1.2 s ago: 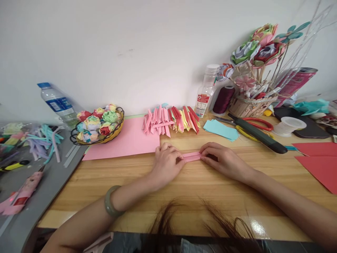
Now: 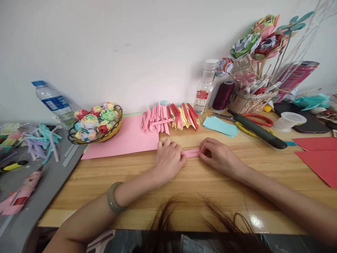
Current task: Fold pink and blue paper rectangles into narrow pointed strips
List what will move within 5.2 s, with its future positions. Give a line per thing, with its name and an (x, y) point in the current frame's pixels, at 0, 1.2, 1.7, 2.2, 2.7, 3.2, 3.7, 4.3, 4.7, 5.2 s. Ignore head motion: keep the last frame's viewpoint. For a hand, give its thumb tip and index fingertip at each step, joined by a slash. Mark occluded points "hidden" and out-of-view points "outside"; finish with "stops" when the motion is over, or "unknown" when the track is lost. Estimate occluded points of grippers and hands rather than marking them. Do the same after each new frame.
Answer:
left hand: (183, 153)/(180, 157) (183, 156)/(182, 159) (185, 160)/(195, 156) (185, 165)/(190, 157) (184, 162)/(184, 160) (189, 156)/(186, 156) (184, 153)/(183, 154) (182, 153)/(184, 154) (187, 154)/(185, 154) (187, 154)/(188, 156)
right hand: (202, 152)/(203, 156) (201, 152)/(203, 156) (203, 150)/(198, 151) (200, 176)/(190, 152) (205, 158)/(197, 151) (200, 156)/(193, 156) (197, 149)/(195, 153) (205, 146)/(203, 148) (197, 152)/(198, 153) (194, 156)/(189, 155)

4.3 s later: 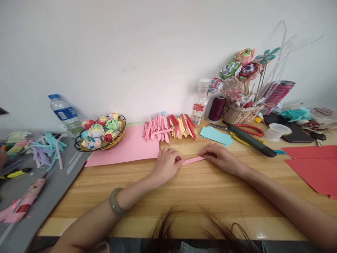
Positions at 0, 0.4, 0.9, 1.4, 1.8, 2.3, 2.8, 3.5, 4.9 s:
pink paper strip: (192, 160) (188, 161) (188, 162) (191, 163) (193, 163) (151, 125) (152, 126) hidden hidden
left hand: (180, 161)/(182, 162) (185, 162)/(183, 162) (186, 162)/(186, 163) (187, 163)/(187, 167) (182, 161)/(182, 164) (153, 129)/(151, 126) (151, 126)/(154, 125) (180, 149)/(185, 150) (187, 160)/(190, 160)
right hand: (202, 155)/(200, 156) (194, 160)/(196, 161) (191, 164)/(187, 163) (198, 165)/(194, 165) (207, 163)/(199, 162) (216, 146)/(207, 142) (214, 141)/(215, 133) (219, 137)/(217, 137) unknown

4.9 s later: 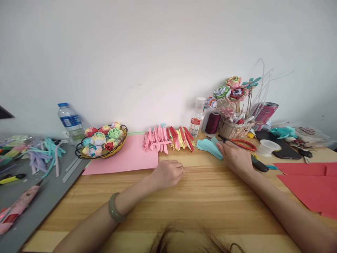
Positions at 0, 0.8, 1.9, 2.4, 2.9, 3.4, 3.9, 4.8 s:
light blue paper rectangle: hidden (190, 172) (192, 172) (192, 173) (189, 163) (186, 160) stops
left hand: (184, 172)/(187, 172) (189, 185)/(185, 177) (179, 171)/(180, 173) (185, 176)/(182, 172) (185, 162)/(181, 163) (183, 161)/(179, 157) stops

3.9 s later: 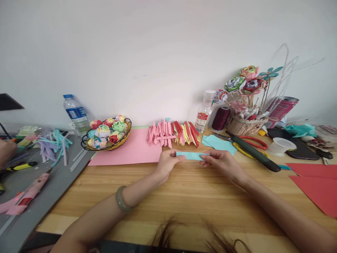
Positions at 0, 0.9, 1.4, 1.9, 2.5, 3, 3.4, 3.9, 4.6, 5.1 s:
light blue paper rectangle: (192, 156) (194, 156) (194, 156) (194, 155) (195, 162) (194, 164) stops
left hand: (188, 157)/(183, 155) (187, 156)/(184, 154) (187, 155)/(184, 155) (185, 154)/(183, 153) (184, 164)/(187, 167) (183, 170)/(184, 172) (191, 169)/(191, 166) (186, 169)/(194, 168) (177, 174)/(183, 173) (178, 175)/(181, 171)
right hand: (200, 156)/(202, 162) (205, 156)/(203, 160) (206, 156)/(203, 160) (206, 153)/(205, 155) (209, 162)/(205, 165) (209, 165)/(205, 169) (205, 166)/(197, 164) (200, 167)/(196, 164) (205, 163)/(204, 165) (202, 170)/(189, 160)

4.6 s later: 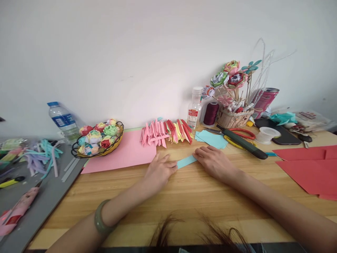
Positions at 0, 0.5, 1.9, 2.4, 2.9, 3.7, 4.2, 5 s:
right hand: (198, 158)/(198, 160) (196, 165)/(183, 157) (203, 156)/(195, 153) (204, 156)/(198, 154) (196, 160)/(190, 156) (190, 172)/(185, 170) (189, 177)/(184, 177) (187, 173)/(189, 178)

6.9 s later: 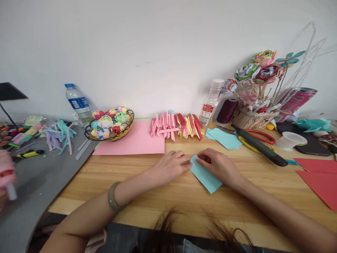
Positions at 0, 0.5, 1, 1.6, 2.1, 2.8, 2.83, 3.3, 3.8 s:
light blue paper rectangle: (205, 175) (203, 172) (202, 173) (202, 173) (201, 172) (198, 168) (198, 166) (197, 158) (198, 159)
left hand: (188, 169)/(192, 164) (187, 163)/(191, 161) (189, 164)/(193, 160) (191, 163)/(193, 160) (192, 162)/(191, 160) (187, 160)/(194, 157) (187, 159)/(194, 156) (191, 169)/(191, 168) (193, 171)/(193, 171)
right hand: (199, 159)/(199, 159) (200, 157)/(197, 158) (198, 159)/(198, 161) (199, 160)/(196, 161) (204, 160)/(193, 160) (208, 173)/(205, 178) (207, 170)/(203, 176) (204, 166)/(201, 170) (203, 167)/(203, 172)

